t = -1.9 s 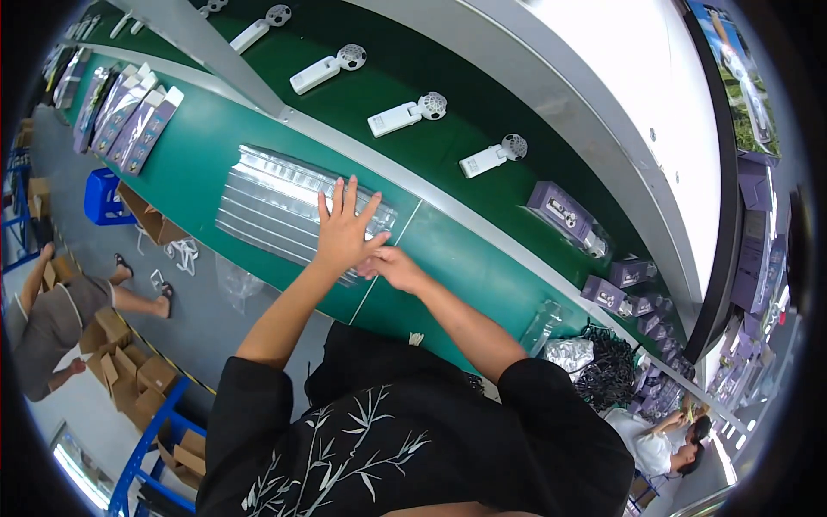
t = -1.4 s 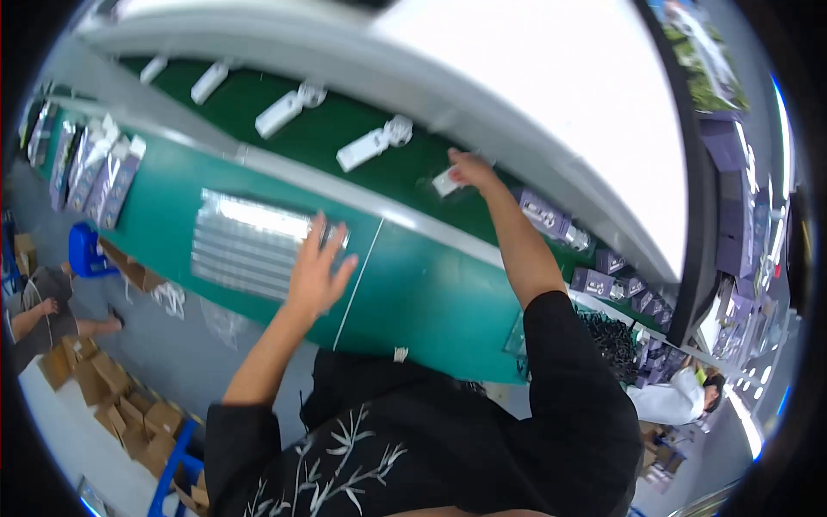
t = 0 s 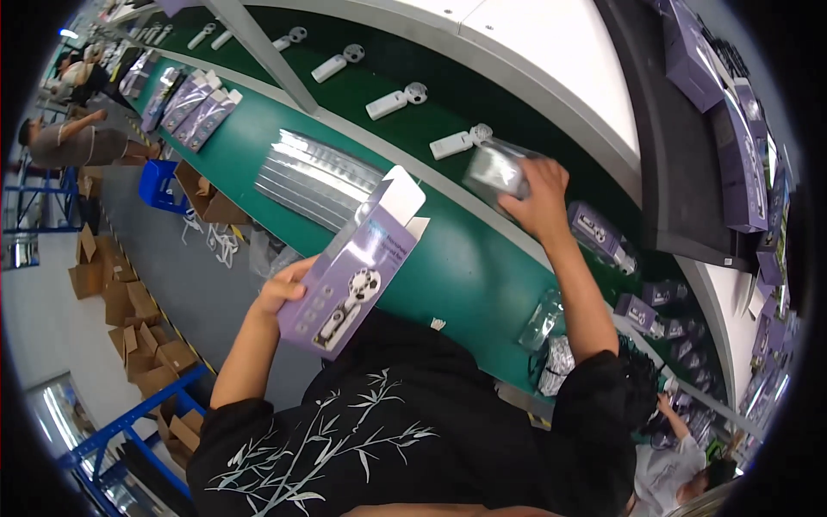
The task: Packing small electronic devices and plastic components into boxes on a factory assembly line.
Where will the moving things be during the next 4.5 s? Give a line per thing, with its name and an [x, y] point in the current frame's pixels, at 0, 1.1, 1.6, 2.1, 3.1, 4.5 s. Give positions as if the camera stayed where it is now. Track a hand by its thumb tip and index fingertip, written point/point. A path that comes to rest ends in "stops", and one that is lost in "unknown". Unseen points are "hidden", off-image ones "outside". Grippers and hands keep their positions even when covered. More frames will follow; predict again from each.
stack of clear plastic trays: [317, 181] [321, 183] [352, 204] [336, 212] [346, 197] [351, 212]
purple product box: [351, 271] hidden [618, 251] [618, 251] [618, 251] hidden
white soccer-ball handheld fan: [459, 141] [459, 141] [459, 141] [459, 141] hidden [624, 271]
clear plastic tray: hidden hidden [400, 231] [490, 206] hidden hidden
purple product box: hidden hidden hidden hidden [657, 4] [586, 251]
left hand: [304, 295]/[347, 258] [322, 179]/[288, 163] [356, 205]/[318, 186] [391, 217]/[371, 178] [693, 81]/[663, 20] [395, 212]/[387, 177]
right hand: [501, 201]/[511, 168] [561, 173]/[563, 169] [398, 234]/[393, 235] [484, 204]/[485, 206] [512, 200]/[510, 183] [589, 259]/[591, 251]

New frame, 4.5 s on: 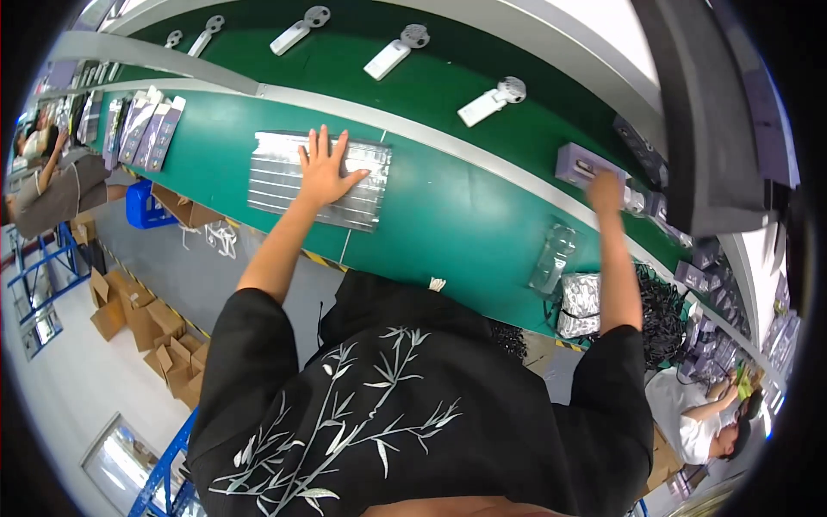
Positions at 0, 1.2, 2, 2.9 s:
stack of clear plastic trays: [319, 180] [306, 178] hidden [338, 182]
purple product box: [588, 169] [618, 198] stops
white soccer-ball handheld fan: [491, 102] [511, 116] [502, 141] [537, 183]
clear plastic tray: hidden [522, 132] [498, 142] [583, 172]
purple product box: hidden hidden [755, 93] [501, 188]
right hand: [591, 181]/[592, 172] [518, 101]/[524, 120] [509, 167]/[519, 145] [543, 202]/[536, 175]

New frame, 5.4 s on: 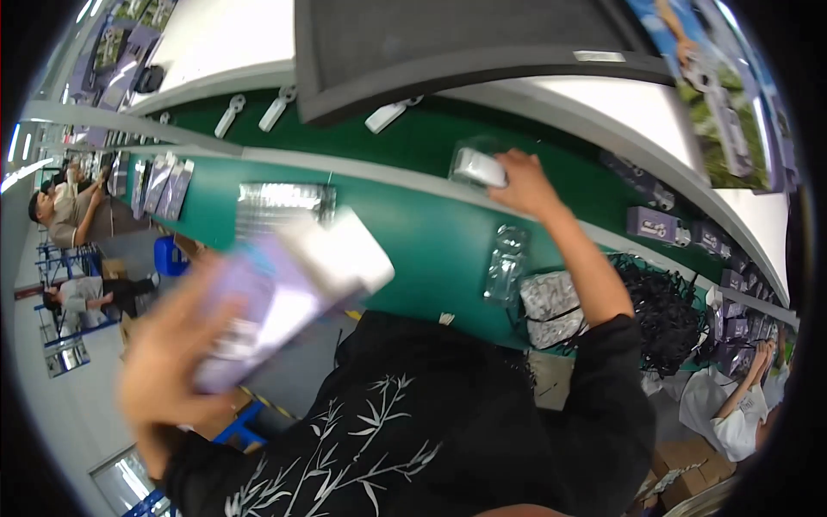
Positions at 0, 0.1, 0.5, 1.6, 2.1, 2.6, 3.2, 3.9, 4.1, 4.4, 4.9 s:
white soccer-ball handheld fan: [482, 167] [445, 172] [463, 173] [571, 149] hidden hidden hidden hidden hidden hidden hidden
clear plastic tray: [476, 164] [436, 169] [465, 162] [575, 148] hidden hidden hidden hidden hidden hidden hidden
purple product box: [278, 297] [303, 368] [394, 202] [520, 167] stops
white soccer-ball handheld fan: [390, 114] [390, 114] [390, 114] [390, 114] [395, 120] [404, 122] [344, 250] [370, 293] [364, 289] [365, 300] [411, 157]
clear plastic tray: [507, 264] [507, 264] [507, 264] [481, 237] [400, 112] [407, 117] [344, 245] [369, 295] [362, 292] [365, 296] [414, 155]
clear plastic tray: hidden hidden hidden hidden hidden hidden hidden [419, 299] [479, 234] [477, 207] [477, 207]
purple product box: hidden hidden hidden [452, 300] [332, 272] [402, 212] [348, 226] [348, 226] [348, 226] [348, 226] [381, 214]
left hand: [252, 356]/[277, 265] [297, 416]/[301, 355] [363, 251]/[374, 213] [408, 299]/[414, 283] [324, 293]/[328, 287] [394, 264]/[373, 226] [380, 234]/[387, 207] [380, 264]/[401, 260] [366, 260]/[394, 255] [371, 244]/[413, 251] [381, 236]/[358, 206]
right hand: [497, 200]/[500, 170] [467, 196]/[459, 163] [479, 187]/[468, 166] [488, 254]/[503, 235] [410, 97]/[443, 71] [432, 113]/[421, 100] [397, 250]/[405, 230] [429, 272]/[444, 298] [468, 222]/[489, 241] [404, 276]/[385, 271] [432, 156]/[441, 150]

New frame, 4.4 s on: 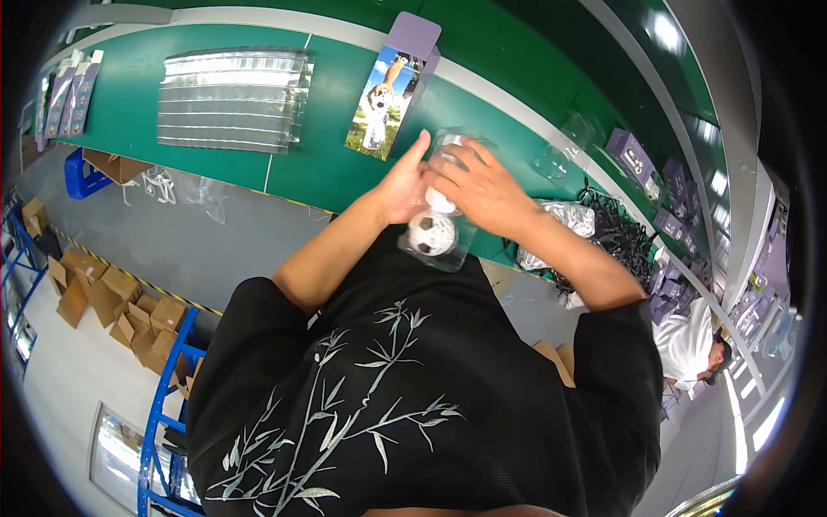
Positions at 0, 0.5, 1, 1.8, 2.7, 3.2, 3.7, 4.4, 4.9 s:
stack of clear plastic trays: [234, 102] [234, 102] [234, 102] [232, 103] [277, 86] stops
white soccer-ball handheld fan: [438, 213] [564, 73] [604, 89] [636, 107] hidden hidden hidden hidden hidden
clear plastic tray: [442, 207] [563, 75] [600, 89] [639, 108] hidden hidden hidden hidden hidden
clear plastic tray: [563, 146] [563, 146] [563, 146] [547, 71] [564, 153] [569, 203] [713, 291] [639, 158] hidden
purple product box: [392, 93] [429, 95] [484, 122] [592, 92] [592, 92] [592, 92] hidden hidden hidden
white soccer-ball handheld fan: outside outside outside outside [494, 109] [539, 181] [687, 255] [638, 174] hidden
purple product box: hidden hidden hidden hidden hidden hidden [604, 280] [538, 71] hidden
left hand: [423, 129]/[461, 157] [436, 124]/[411, 73] [456, 86]/[453, 63] [230, 77]/[194, 64] unknown
right hand: [460, 188]/[441, 172] [539, 75]/[538, 73] [558, 68]/[551, 71] [533, 93]/[559, 76] [483, 70]/[495, 54] [521, 200]/[536, 177] [671, 253]/[668, 235] [597, 160]/[602, 152] [622, 148]/[626, 143]

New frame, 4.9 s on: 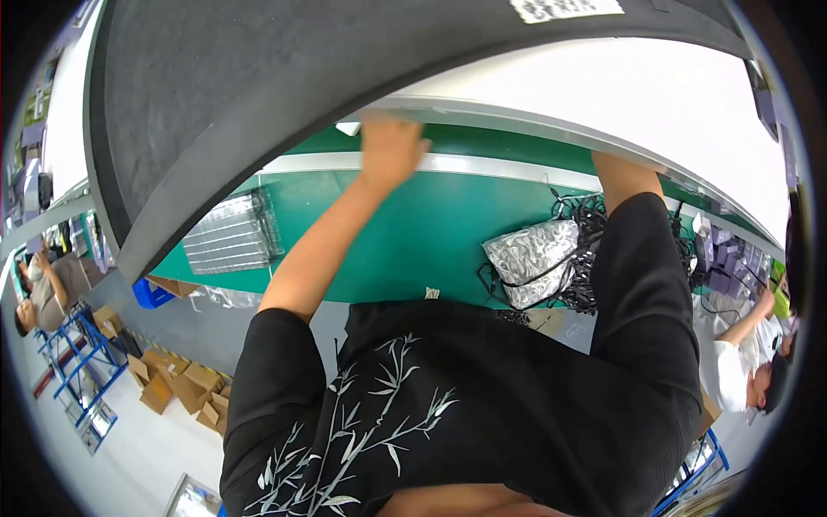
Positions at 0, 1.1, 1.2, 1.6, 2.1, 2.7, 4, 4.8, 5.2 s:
stack of clear plastic trays: [233, 233] [216, 237] [215, 217] [171, 266] [171, 266] [171, 266] [190, 232] [198, 232] [190, 230]
white soccer-ball handheld fan: [348, 128] [346, 98] [426, 101] [398, 124] [247, 203] hidden hidden hidden hidden
clear plastic tray: hidden [409, 96] [468, 101] [434, 119] [345, 158] hidden hidden hidden hidden
purple product box: hidden hidden hidden hidden [52, 231] [243, 237] [242, 144] stops
clear plastic tray: hidden hidden hidden hidden hidden hidden [172, 153] [129, 176] [129, 176]
clear plastic tray: hidden hidden hidden hidden hidden hidden hidden [221, 234] [182, 129]
left hand: [424, 142]/[424, 115] [206, 236]/[184, 241] [198, 235]/[177, 234] unknown
right hand: [568, 137]/[574, 127] [400, 90]/[414, 97] [430, 86]/[436, 87] [460, 122]/[459, 101] [359, 190]/[367, 153] [350, 199]/[334, 176] [257, 98]/[270, 102] [258, 227]/[264, 241] [193, 109]/[200, 119]

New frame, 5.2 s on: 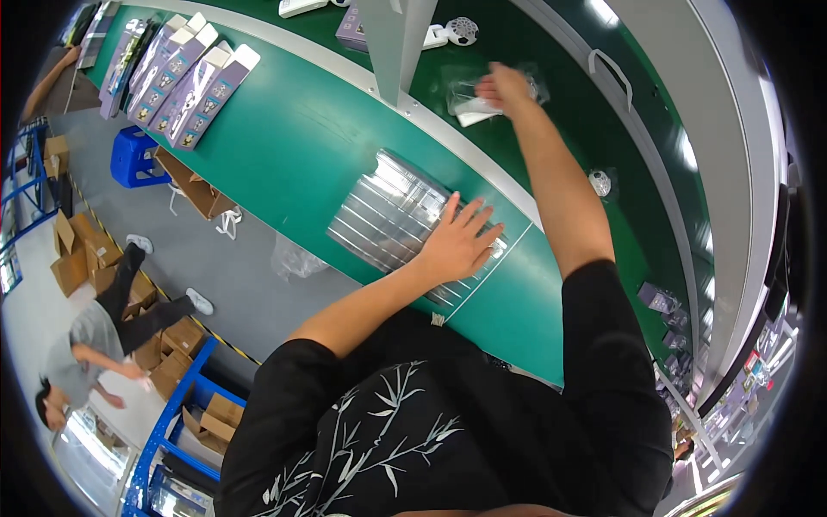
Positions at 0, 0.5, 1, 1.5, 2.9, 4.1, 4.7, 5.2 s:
stack of clear plastic trays: [407, 222] [415, 231] [406, 232] [389, 227] [558, 351] stops
white soccer-ball handheld fan: [594, 184] [594, 184] [594, 184] [594, 184] [614, 261] hidden hidden hidden
clear plastic tray: [601, 185] [601, 185] [601, 185] [601, 185] [612, 263] hidden hidden hidden
white soccer-ball handheld fan: [483, 107] [501, 114] [519, 138] [519, 138] [519, 138] [519, 138] [542, 190] [573, 223]
clear plastic tray: [491, 88] [507, 115] [521, 143] [521, 143] [521, 143] [521, 143] [539, 191] [569, 222]
clear plastic tray: hidden hidden [464, 269] [519, 110] [542, 142] [542, 142] [542, 142] hidden
left hand: [491, 252]/[500, 229] [483, 257]/[489, 229] [491, 239]/[493, 225] [489, 243]/[494, 230] [637, 401]/[645, 399] [580, 338]/[578, 295] unknown
right hand: [489, 65]/[484, 84] [484, 109]/[484, 98] [462, 259]/[459, 269] [550, 76]/[549, 96] [603, 233]/[605, 221] [612, 325]/[620, 311] [576, 217]/[573, 202] [618, 227]/[617, 209]

